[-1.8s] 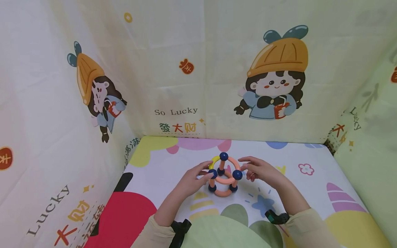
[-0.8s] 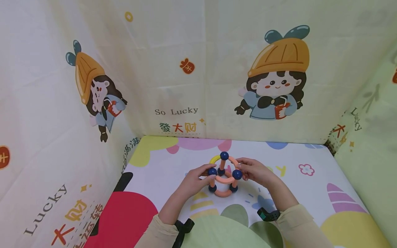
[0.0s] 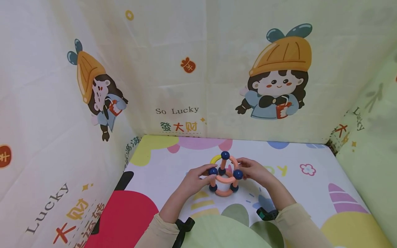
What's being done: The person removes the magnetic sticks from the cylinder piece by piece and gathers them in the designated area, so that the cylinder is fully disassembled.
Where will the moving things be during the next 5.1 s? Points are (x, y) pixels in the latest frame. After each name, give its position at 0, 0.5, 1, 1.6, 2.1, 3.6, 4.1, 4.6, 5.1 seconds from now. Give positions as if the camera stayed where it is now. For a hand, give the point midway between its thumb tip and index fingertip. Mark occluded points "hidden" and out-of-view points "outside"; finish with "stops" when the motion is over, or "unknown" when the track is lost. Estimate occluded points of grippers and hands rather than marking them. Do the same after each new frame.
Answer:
curved peach magnetic stick: (235, 161) (235, 161) (235, 161) (235, 161) (235, 161) (237, 169) (236, 173) stops
dark blue magnetic ball: (225, 155) (225, 155) (225, 155) (225, 155) (225, 156) (230, 159) (231, 161) stops
straight peach magnetic stick: (223, 164) (223, 164) (223, 164) (223, 164) (224, 164) (227, 167) (229, 170) stops
left hand: (217, 172) (217, 172) (217, 171) (214, 184) (215, 189) (213, 184) (212, 180) (212, 177) (204, 165)
right hand: (234, 166) (233, 166) (233, 166) (234, 173) (232, 174) (232, 181) (232, 185) (230, 185) (240, 176)

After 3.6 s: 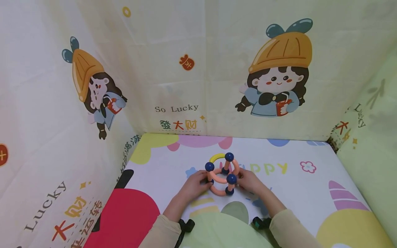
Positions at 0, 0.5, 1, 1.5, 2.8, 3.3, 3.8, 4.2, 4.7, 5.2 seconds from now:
curved peach magnetic stick: (237, 167) (236, 171) (235, 173) (235, 173) (237, 174) (239, 174) (246, 173) (251, 174) (254, 173) (254, 172)
left hand: (213, 182) (211, 178) (211, 175) (204, 163) (209, 161) (209, 161) (209, 161) (203, 165) (205, 172) (202, 156)
right hand: (231, 179) (232, 182) (230, 182) (240, 174) (235, 168) (239, 166) (250, 167) (258, 170) (262, 170) (261, 171)

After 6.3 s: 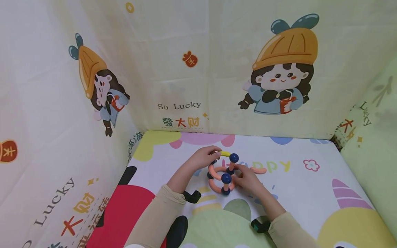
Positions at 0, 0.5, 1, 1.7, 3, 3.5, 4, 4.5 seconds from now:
left hand: (222, 154) (222, 154) (222, 154) (221, 155) (208, 155) (213, 170) stops
right hand: (231, 173) (230, 172) (228, 169) (228, 169) (228, 169) (227, 168) (233, 164) (232, 157)

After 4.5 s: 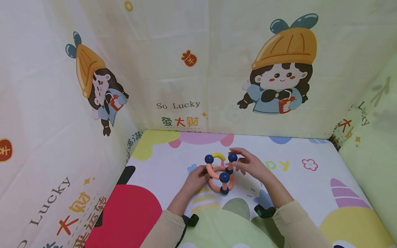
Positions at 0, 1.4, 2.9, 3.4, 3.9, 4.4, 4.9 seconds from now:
dark blue magnetic ball: (233, 157) (239, 151) (254, 162) stops
right hand: (231, 157) (238, 150) (255, 162) (253, 155) (235, 163) (230, 163) (230, 163)

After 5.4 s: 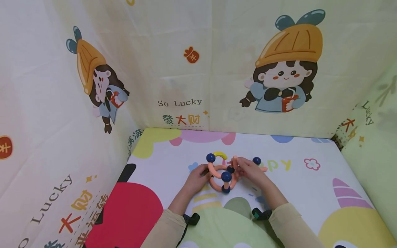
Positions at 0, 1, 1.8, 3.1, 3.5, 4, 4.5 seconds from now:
straight peach magnetic stick: (235, 163) (256, 169) (260, 174) hidden (266, 174) stops
right hand: (234, 163) (258, 171) (265, 175) (248, 169) (233, 168) (230, 169) (231, 172)

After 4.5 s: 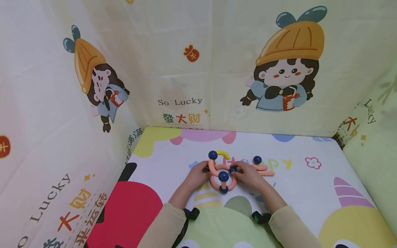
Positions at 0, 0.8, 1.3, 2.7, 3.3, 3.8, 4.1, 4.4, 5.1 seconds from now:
curved yellow magnetic stick: (224, 154) (230, 156) (231, 156) (229, 155) (229, 154) (230, 154) (232, 150) (238, 154) (258, 165)
right hand: (232, 171) (233, 179) (233, 181) (226, 155) (227, 155) (227, 154) (230, 151) (238, 155) (257, 166)

